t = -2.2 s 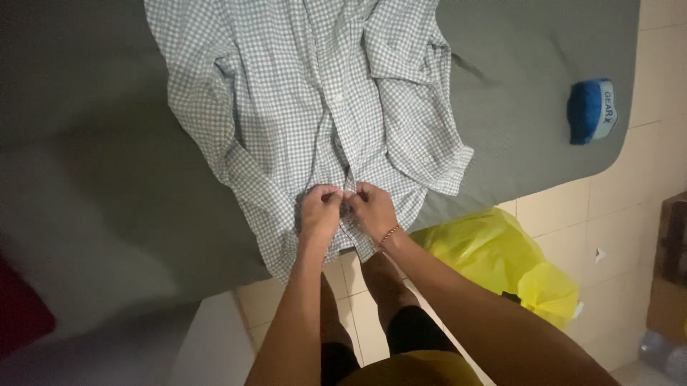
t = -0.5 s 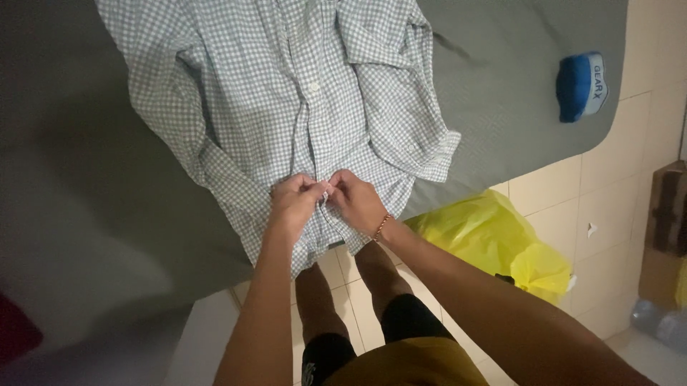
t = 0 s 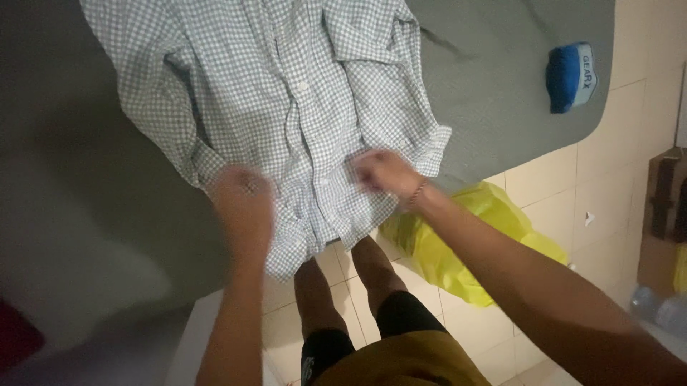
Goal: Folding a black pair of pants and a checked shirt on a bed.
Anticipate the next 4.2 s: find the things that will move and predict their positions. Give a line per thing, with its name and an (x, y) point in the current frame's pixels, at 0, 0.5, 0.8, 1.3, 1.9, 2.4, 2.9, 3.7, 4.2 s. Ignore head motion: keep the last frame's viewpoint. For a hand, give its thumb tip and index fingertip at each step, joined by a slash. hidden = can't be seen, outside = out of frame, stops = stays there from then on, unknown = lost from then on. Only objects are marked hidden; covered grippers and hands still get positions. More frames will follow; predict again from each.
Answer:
checked long-sleeved shirt: (270, 91) (275, 93) (302, 86) (278, 66) (304, 87) (316, 113) (330, 123) (293, 112) (302, 105)
left hand: (269, 184)/(255, 175) (191, 224)/(191, 222) (228, 189)/(215, 181) (223, 189)/(217, 194) (273, 170)/(249, 160) (373, 176)/(372, 159) (361, 177)/(343, 166) (194, 207)/(181, 197) (298, 88)/(258, 57)
right hand: (355, 163)/(355, 170) (441, 140)/(444, 138) (442, 139)/(451, 119) (505, 103)/(488, 111) (382, 248)/(380, 264) (439, 211)/(457, 173) (451, 254)/(444, 242) (401, 210)/(411, 189) (469, 194)/(471, 202)

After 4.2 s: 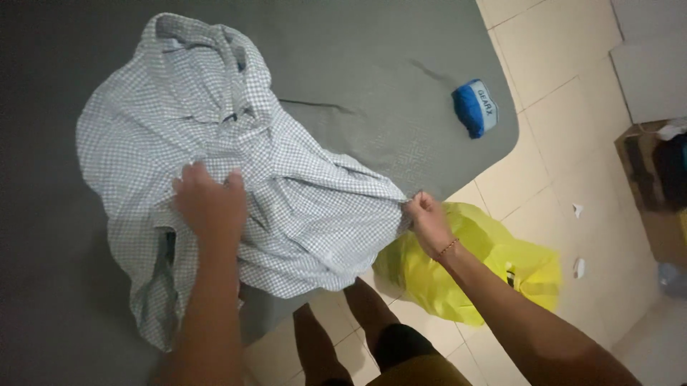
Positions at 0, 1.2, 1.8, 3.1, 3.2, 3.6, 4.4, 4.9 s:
checked long-sleeved shirt: (236, 182) (240, 176) (263, 179) (125, 303) (181, 246) (243, 170) (247, 160) (237, 160)
left hand: (230, 171)/(193, 160) (240, 183)/(185, 157) (132, 164)/(165, 169) outside outside (108, 205)/(107, 208) (104, 271)/(109, 263) (115, 191)/(106, 202)
right hand: (408, 203)/(412, 210) (380, 205)/(378, 211) (488, 125)/(462, 128) (498, 25)/(489, 26) (422, 33)/(423, 43) (375, 101)/(391, 87) (395, 121)/(404, 132) (395, 101)/(406, 106)

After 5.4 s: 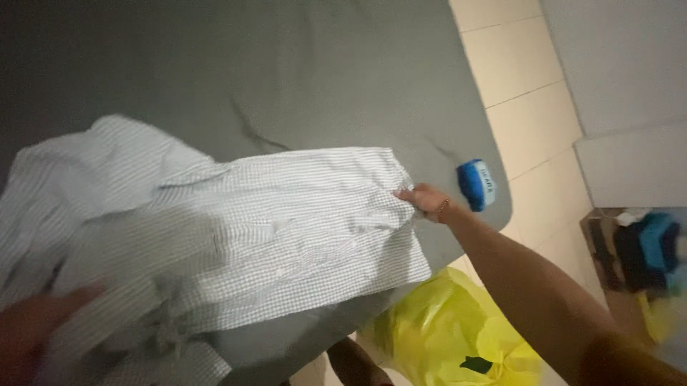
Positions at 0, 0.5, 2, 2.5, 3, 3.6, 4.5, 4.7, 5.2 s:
checked long-sleeved shirt: (231, 236) (195, 163) outside (217, 192) (233, 214) (241, 242) (252, 234) (248, 232) (249, 243)
left hand: (106, 256)/(101, 284) outside outside (103, 359)/(102, 358) (149, 368)/(157, 368) outside (330, 337)/(315, 303) (323, 340)/(314, 306) (292, 347)/(273, 319)
right hand: (395, 191)/(403, 197) (432, 6)/(423, 26) outside (400, 148)/(400, 155) (402, 208)/(414, 209) (417, 245)/(424, 242) (395, 234)/(393, 220) (410, 223)/(412, 215) (377, 268)/(381, 258)

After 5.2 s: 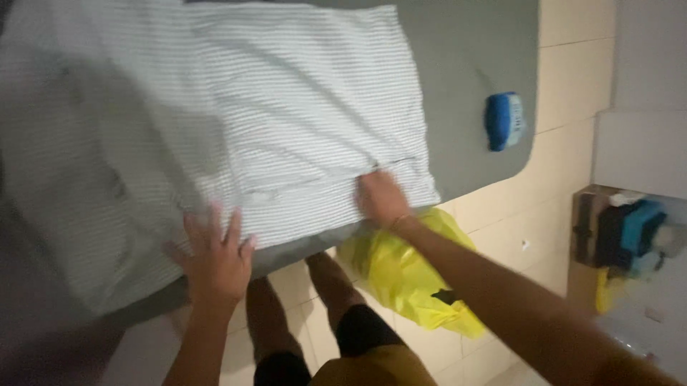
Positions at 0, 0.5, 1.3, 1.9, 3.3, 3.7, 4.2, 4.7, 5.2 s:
checked long-sleeved shirt: (225, 129) (225, 133) (210, 149) (225, 151) (219, 141) (208, 125) (202, 127) (222, 118) (240, 117)
left hand: (254, 247)/(238, 215) (230, 242)/(200, 212) (344, 265)/(340, 228) (393, 252)/(394, 216) (144, 267)/(118, 236) (191, 217)/(177, 194) (177, 201)/(199, 196) (139, 185)/(171, 194) (184, 223)/(185, 218)
right hand: (358, 195)/(365, 187) (405, 115)/(414, 110) (379, 52)/(387, 50) (393, 44)/(397, 48) (356, 160)/(370, 157) (162, 1)/(183, 4) outside (339, 159)/(335, 161) (284, 223)/(306, 178)

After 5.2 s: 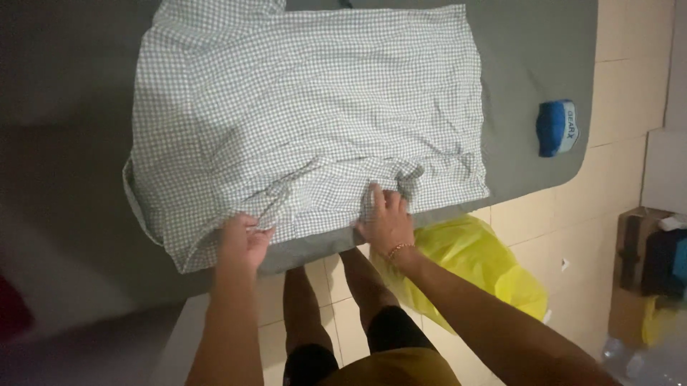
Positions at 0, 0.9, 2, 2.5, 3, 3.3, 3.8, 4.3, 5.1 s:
checked long-sleeved shirt: (311, 123) (294, 133) (323, 118) (329, 115) (298, 122) (305, 120) (315, 122) (301, 128) (322, 156)
left hand: (254, 221)/(252, 216) (195, 241)/(201, 237) (347, 170)/(341, 160) (222, 219)/(220, 219) (257, 210)/(255, 201) (266, 215)/(263, 200) (260, 222)/(253, 204) (327, 156)/(320, 149) (253, 129)/(244, 116)
right hand: (349, 228)/(372, 186) (485, 169)/(476, 163) (381, 200)/(371, 169) (461, 173)/(462, 140) (480, 174)/(480, 174) (506, 154)/(500, 155) (497, 151)/(498, 148) (354, 220)/(344, 196) (420, 122)/(416, 127)

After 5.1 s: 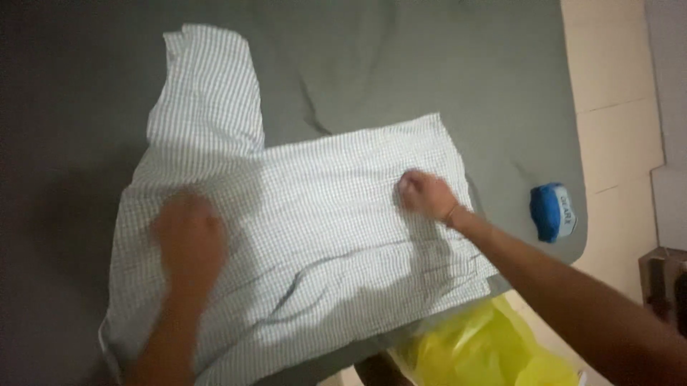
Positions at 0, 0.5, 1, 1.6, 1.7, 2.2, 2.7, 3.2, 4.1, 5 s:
checked long-sleeved shirt: (295, 236) (288, 234) (259, 239) (247, 230) (251, 231) (240, 220) (228, 213) (217, 214) (244, 228) (256, 223)
left hand: (218, 215)/(209, 202) (129, 177)/(127, 182) (114, 239)/(117, 250) (136, 295)/(136, 298) (136, 293)/(137, 292) (84, 213)/(97, 230) (66, 202)/(57, 194) (87, 168)/(154, 171) (249, 341)/(234, 307) (160, 227)/(156, 234)
right hand: (405, 186)/(402, 190) (405, 110)/(400, 96) (420, 151)/(420, 143) (420, 197)/(419, 189) (419, 199)/(419, 190) (294, 160)/(303, 157) (179, 105)/(204, 112) (197, 240)/(194, 238) (346, 217)/(339, 216) (434, 172)/(428, 179)

